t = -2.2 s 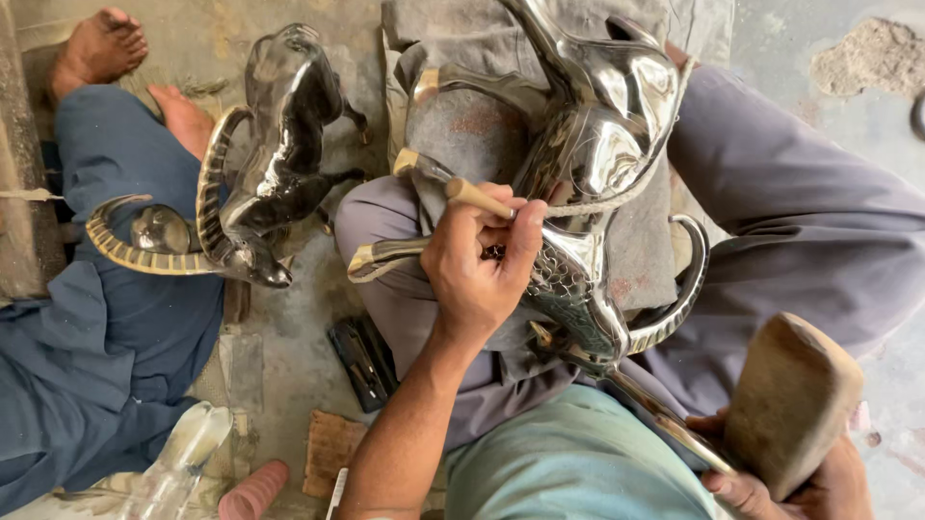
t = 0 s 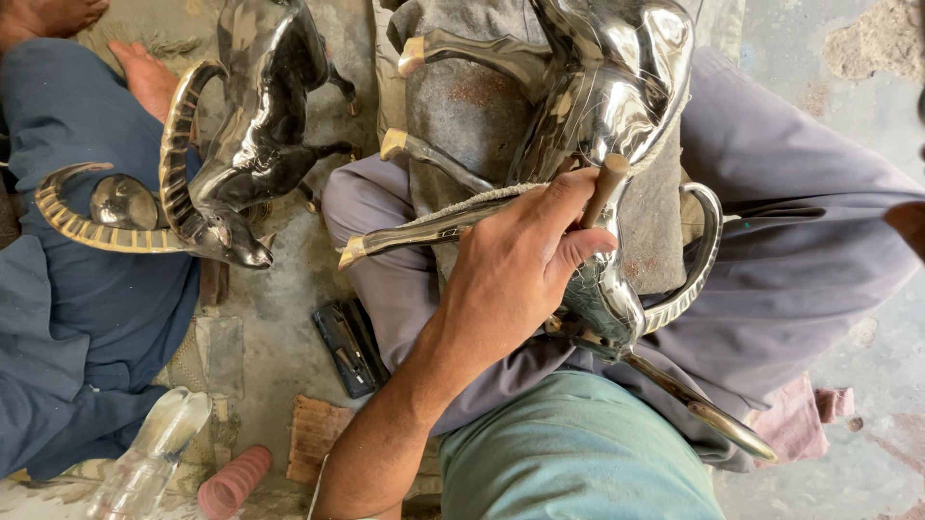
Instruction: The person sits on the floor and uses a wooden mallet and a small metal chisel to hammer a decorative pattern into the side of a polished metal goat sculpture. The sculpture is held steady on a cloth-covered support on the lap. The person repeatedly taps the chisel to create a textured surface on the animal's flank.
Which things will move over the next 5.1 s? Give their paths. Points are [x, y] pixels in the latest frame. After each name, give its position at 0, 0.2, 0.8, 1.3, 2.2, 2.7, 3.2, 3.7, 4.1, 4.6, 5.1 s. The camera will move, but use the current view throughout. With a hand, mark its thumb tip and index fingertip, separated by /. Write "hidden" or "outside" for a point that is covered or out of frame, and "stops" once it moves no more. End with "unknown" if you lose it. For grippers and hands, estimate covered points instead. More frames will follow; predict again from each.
wooden mallet: hidden hidden [701, 104] [588, 227] [648, 222] outside [843, 338] [894, 188] [716, 160] [642, 285] [651, 265]
small wooden-handled chisel: [600, 199] [616, 197] [554, 218] hidden hidden [674, 265] [708, 310] [554, 233] [569, 241] hidden hidden
left hand: [619, 243]/[605, 175] [625, 247]/[615, 181] [587, 244]/[558, 220] [548, 272]/[522, 262] [581, 271]/[555, 251] [629, 273]/[660, 256] [650, 296]/[674, 284] [586, 256]/[556, 233] [599, 259]/[568, 230] [550, 302]/[544, 290] [540, 300]/[531, 300]

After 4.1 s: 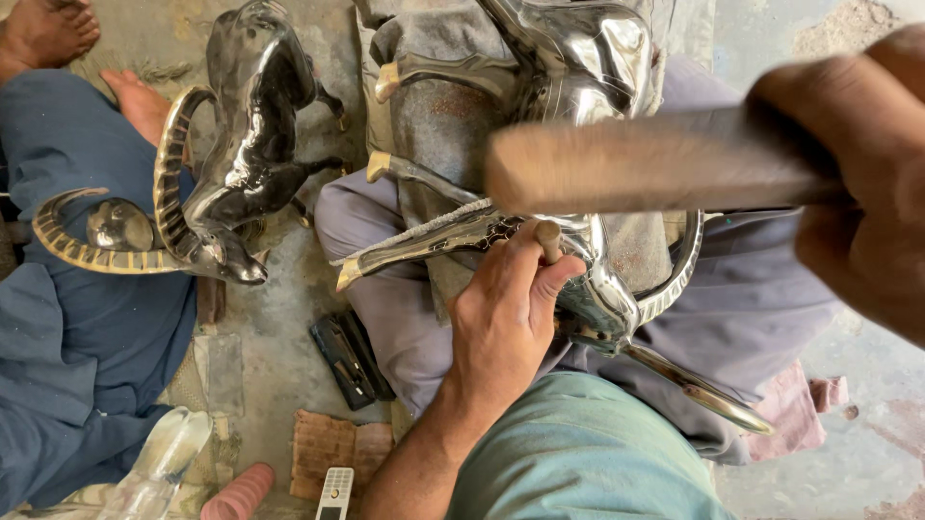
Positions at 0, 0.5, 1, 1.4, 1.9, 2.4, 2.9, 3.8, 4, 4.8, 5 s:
wooden mallet: [687, 162] [616, 285] [624, 265] [560, 266] [790, 263] [795, 319] [741, 347] [734, 293] [873, 238] hidden hidden
small wooden-handled chisel: [551, 246] hidden hidden hidden [611, 274] [666, 264] [699, 308] [545, 270] [508, 261] [482, 287] [484, 286]
left hand: [579, 262]/[549, 235] [539, 306]/[532, 294] [531, 304]/[522, 304] [549, 292]/[531, 281] [605, 302]/[609, 257] [649, 301]/[678, 249] [646, 301]/[701, 285] [612, 297]/[610, 260] [555, 274]/[533, 260] [521, 294]/[498, 276] [525, 295]/[500, 275]
right hand: [791, 185]/[766, 112] [738, 261]/[674, 173] [706, 286]/[690, 180] [717, 242]/[699, 186] [848, 300]/[851, 237] [756, 357]/[796, 333] [738, 369]/[782, 361] [801, 334]/[819, 286] [756, 321]/[795, 303] [760, 346]/[784, 314] [793, 362]/[811, 324]

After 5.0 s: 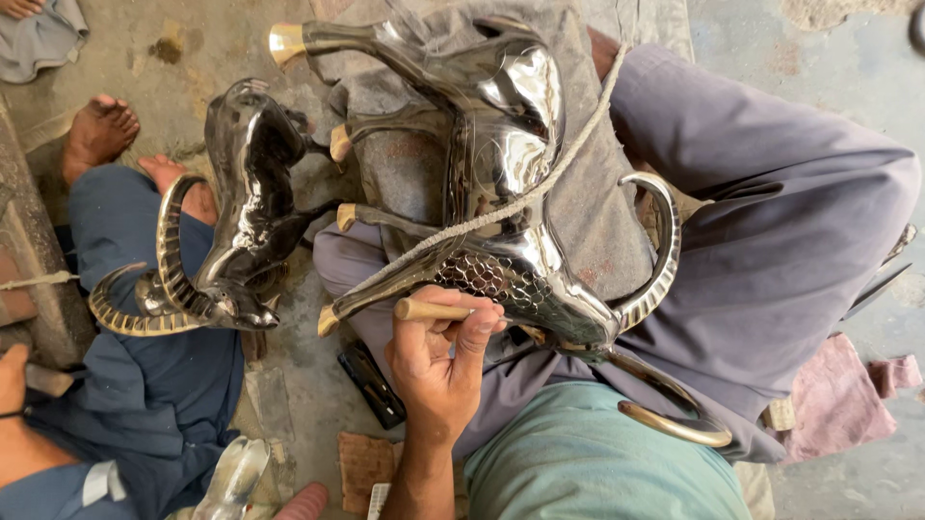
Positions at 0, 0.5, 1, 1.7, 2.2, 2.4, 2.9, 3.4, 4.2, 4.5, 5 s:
wooden mallet: hidden hidden hidden [582, 296] [762, 182] [773, 225] [734, 336] [776, 306] [835, 202] [773, 207] [719, 194]
small wooden-handled chisel: [445, 311] [438, 315] [480, 308] [522, 284] [557, 264] [591, 277] [657, 324] [652, 265] [603, 245] [532, 287] [496, 331]
left hand: [485, 314]/[460, 298] [479, 315]/[458, 301] [518, 302]/[488, 291] [523, 312]/[510, 299] [580, 294]/[560, 257] [595, 307]/[593, 256] [608, 319]/[650, 299] [622, 297]/[643, 250] [606, 282]/[600, 230] [563, 294]/[547, 270] [535, 308]/[505, 308]
right hand: [795, 348]/[815, 305] [572, 304]/[563, 284] [646, 331]/[636, 321] [720, 260]/[633, 174] [839, 246]/[818, 155] [869, 282]/[824, 205] [762, 366]/[796, 347] [767, 359]/[807, 326] [840, 290]/[846, 222] [843, 262]/[844, 181] [852, 218]/[843, 100]

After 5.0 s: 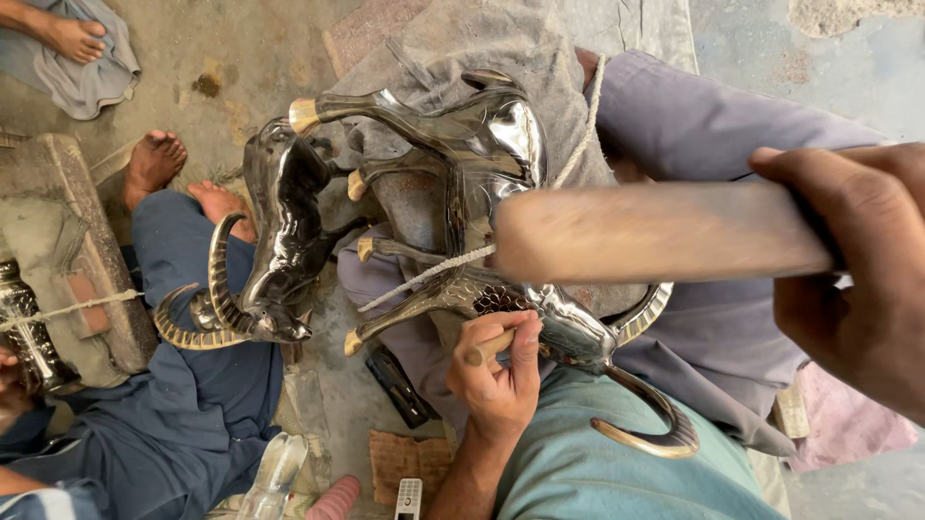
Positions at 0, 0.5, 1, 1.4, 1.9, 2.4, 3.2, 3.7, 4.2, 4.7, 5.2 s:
wooden mallet: [679, 231] [622, 345] [669, 214] [753, 225] [777, 277] [740, 276] [673, 239] [612, 283] [632, 272] [715, 187] [778, 245]
small wooden-handled chisel: [494, 347] [518, 311] [543, 273] [601, 275] [601, 259] [640, 266] [538, 281] [548, 269] [557, 258] [567, 246] [562, 221]
left hand: [529, 326]/[502, 326] [530, 324]/[511, 316] [569, 299]/[545, 283] [600, 306]/[593, 264] [606, 294]/[599, 245] [617, 289]/[624, 254] [567, 297]/[547, 271] [533, 321]/[510, 313] [538, 313]/[530, 301] [587, 277]/[562, 248] [592, 260]/[576, 213]
right hand: [800, 251]/[774, 156] [690, 302]/[627, 237] [796, 243]/[740, 165] [800, 290]/[782, 228] [787, 328]/[804, 278] [765, 325]/[795, 277] [793, 259]/[759, 181] [767, 284]/[702, 192] [766, 288]/[704, 203] [802, 228]/[775, 157] [791, 300]/[793, 246]

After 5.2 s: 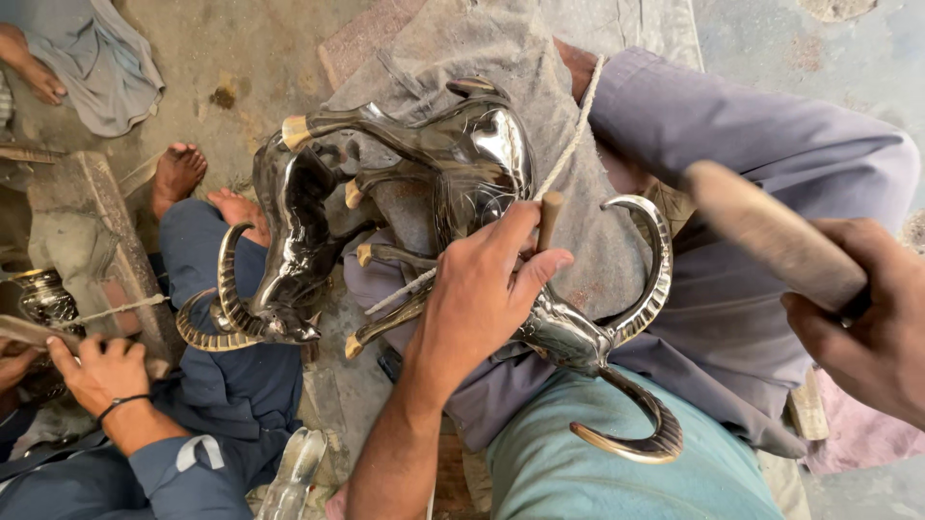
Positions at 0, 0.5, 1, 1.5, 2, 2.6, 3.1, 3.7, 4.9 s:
wooden mallet: [781, 241] [788, 259] [767, 186] [628, 258] [590, 337] [620, 337] [623, 307] [690, 220] [807, 192]
small wooden-handled chisel: [548, 224] [610, 249] [569, 246] hidden hidden hidden hidden [521, 259] [404, 310]
left hand: [578, 263]/[562, 216] [595, 285]/[603, 236] [575, 282]/[563, 242] [537, 301]/[513, 287] [527, 321]/[518, 308] [527, 310]/[511, 298] [534, 305]/[515, 294] [546, 269]/[522, 258] [440, 310]/[425, 302]
right hand: [795, 298]/[796, 241] [773, 314]/[793, 267] [768, 261]/[774, 200] [761, 266]/[705, 188] [736, 319]/[674, 233] [685, 309]/[641, 244] [758, 298]/[717, 211] [811, 225]/[760, 155] [763, 282]/[780, 225]

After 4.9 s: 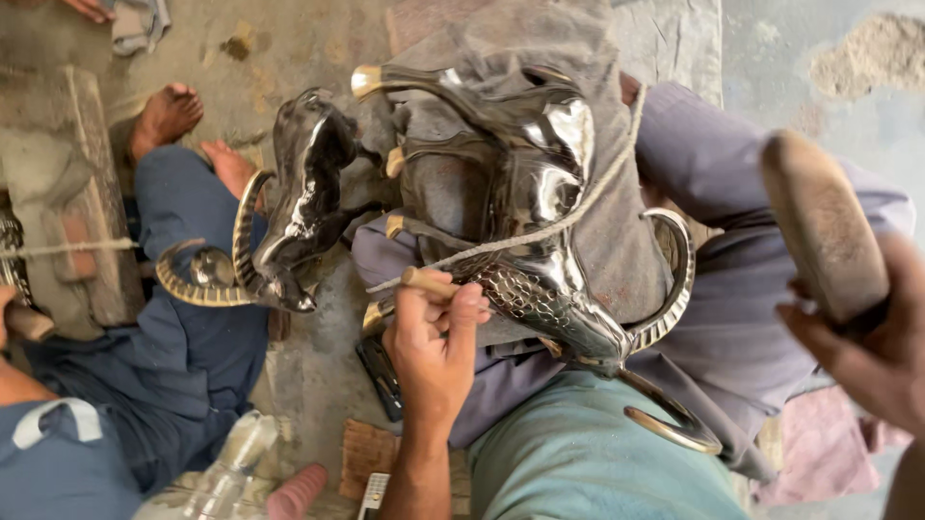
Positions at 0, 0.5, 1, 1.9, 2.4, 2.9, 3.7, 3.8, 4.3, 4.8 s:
wooden mallet: [827, 234] [821, 314] [799, 280] [726, 229] [714, 273] [765, 235] [721, 286] [744, 306] [716, 413] [713, 402]
small wooden-handled chisel: [438, 287] [482, 278] [510, 240] [570, 294] [429, 299] [566, 298] [620, 294] [636, 300] [661, 332] [666, 344]
left hand: [476, 292]/[458, 283] [511, 295]/[489, 273] [557, 261]/[528, 231] [591, 311]/[569, 289] [475, 302]/[442, 281] [586, 314]/[566, 278] [616, 322]/[617, 281] [619, 329]/[632, 293] [627, 350]/[667, 328] [627, 341]/[667, 328]
right hand: [776, 310]/[797, 261] [762, 349]/[812, 334] [754, 323]/[802, 277] [795, 288]/[797, 215] [682, 271]/[672, 257] [788, 291]/[813, 249] [783, 330]/[777, 271] [771, 364]/[785, 306] [706, 446]/[740, 409] [714, 436]/[741, 413]

